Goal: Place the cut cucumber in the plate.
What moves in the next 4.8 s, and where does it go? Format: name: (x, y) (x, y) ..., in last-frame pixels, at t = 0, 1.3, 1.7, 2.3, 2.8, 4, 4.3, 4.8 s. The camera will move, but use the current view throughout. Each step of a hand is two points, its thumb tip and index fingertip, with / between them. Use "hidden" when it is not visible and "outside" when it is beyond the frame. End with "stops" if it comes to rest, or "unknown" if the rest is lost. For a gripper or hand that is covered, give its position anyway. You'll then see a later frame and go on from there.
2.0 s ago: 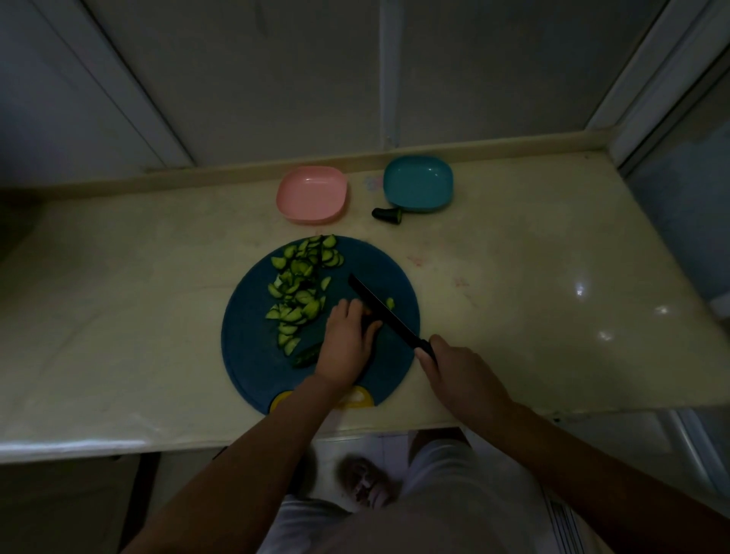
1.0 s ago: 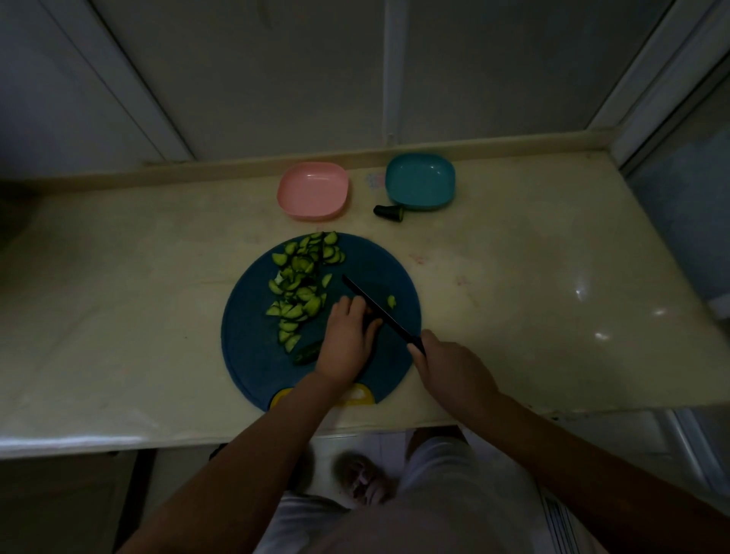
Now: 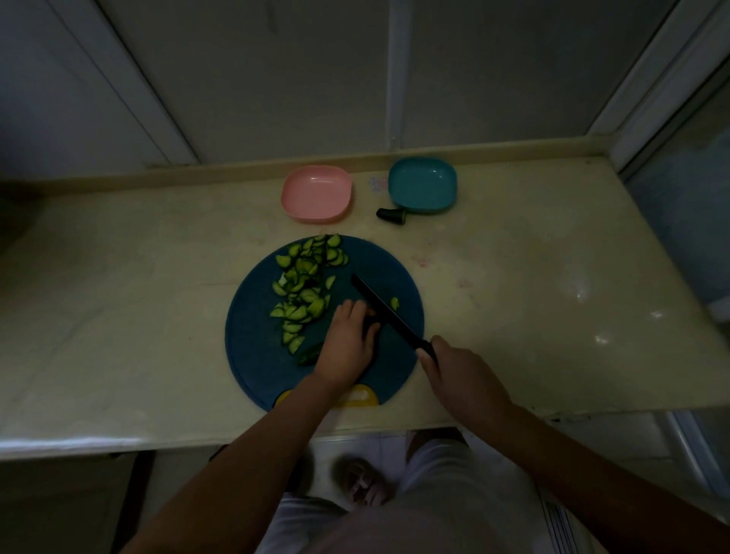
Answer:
right hand: (418, 347)/(428, 352) (420, 347)/(431, 357) (417, 346)/(428, 355) (414, 345)/(425, 354) (407, 333)/(418, 341) (416, 344)/(429, 363) (414, 344)/(428, 363) (406, 342)/(416, 352)

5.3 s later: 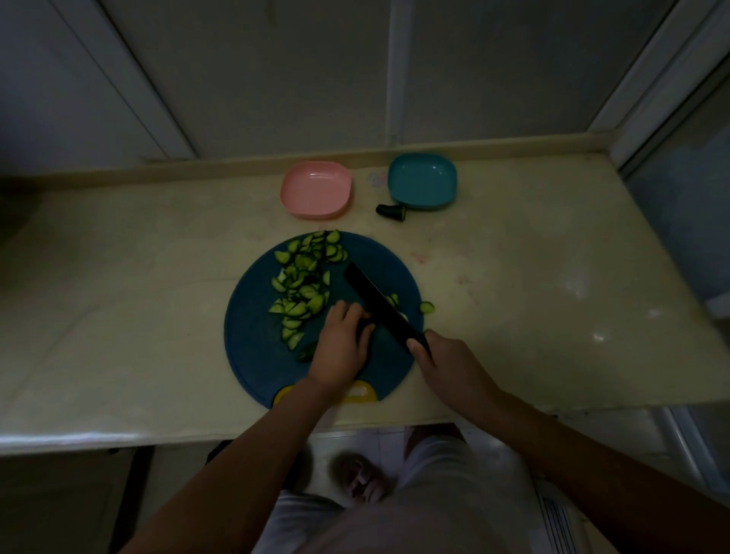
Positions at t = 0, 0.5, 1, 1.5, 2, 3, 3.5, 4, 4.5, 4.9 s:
right hand: (410, 340)/(419, 355) (407, 338)/(416, 351) (412, 345)/(419, 361) (414, 349)/(422, 367) (409, 349)/(415, 362) (412, 349)/(420, 366) (407, 348)/(412, 359) (413, 350)/(423, 371) (410, 350)/(418, 369) (405, 350)/(411, 362)

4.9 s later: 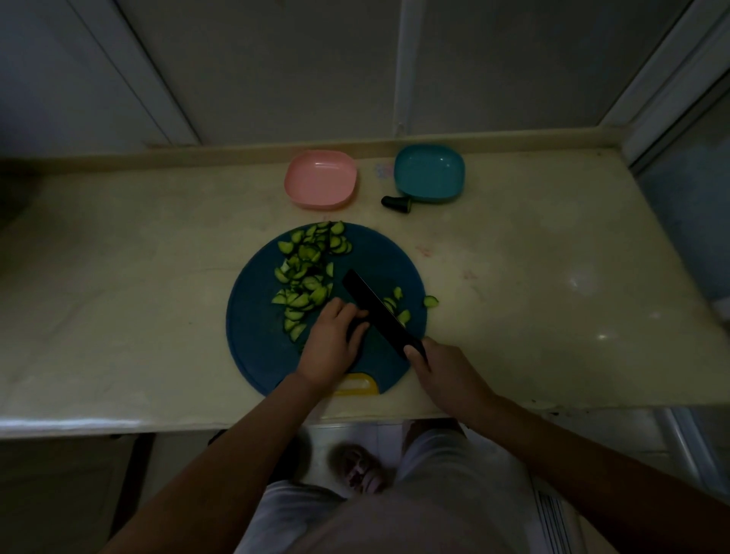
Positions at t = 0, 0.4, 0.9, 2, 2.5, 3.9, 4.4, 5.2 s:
right hand: (409, 345)/(413, 357) (411, 343)/(415, 363) (410, 346)/(418, 367) (412, 349)/(420, 373) (404, 348)/(411, 364) (401, 351)/(410, 371) (410, 350)/(418, 373) (410, 352)/(423, 376)

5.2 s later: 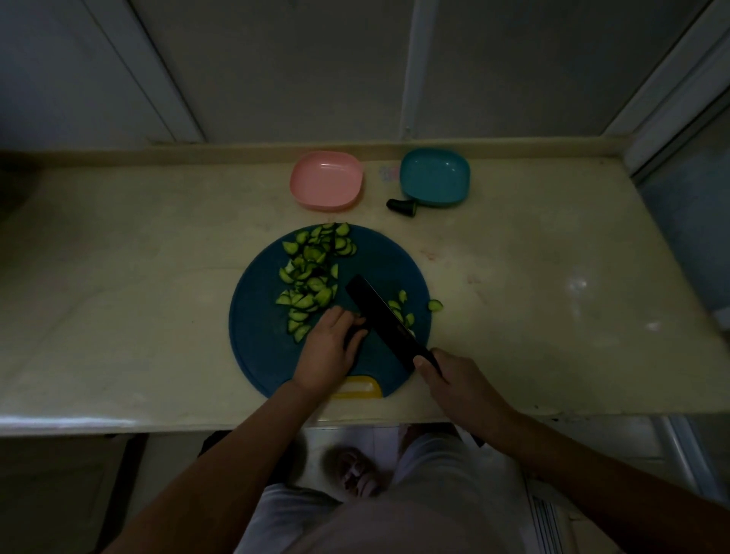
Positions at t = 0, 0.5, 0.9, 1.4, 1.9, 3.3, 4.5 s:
black kitchen knife: (391, 328) (386, 329) (388, 327) (394, 334) (390, 337) (389, 342) (395, 344)
right hand: (416, 355)/(428, 380) (410, 357)/(417, 381) (412, 354)/(414, 371) (419, 365)/(433, 393) (413, 368)/(420, 392) (414, 369)/(428, 394) (421, 375)/(427, 397)

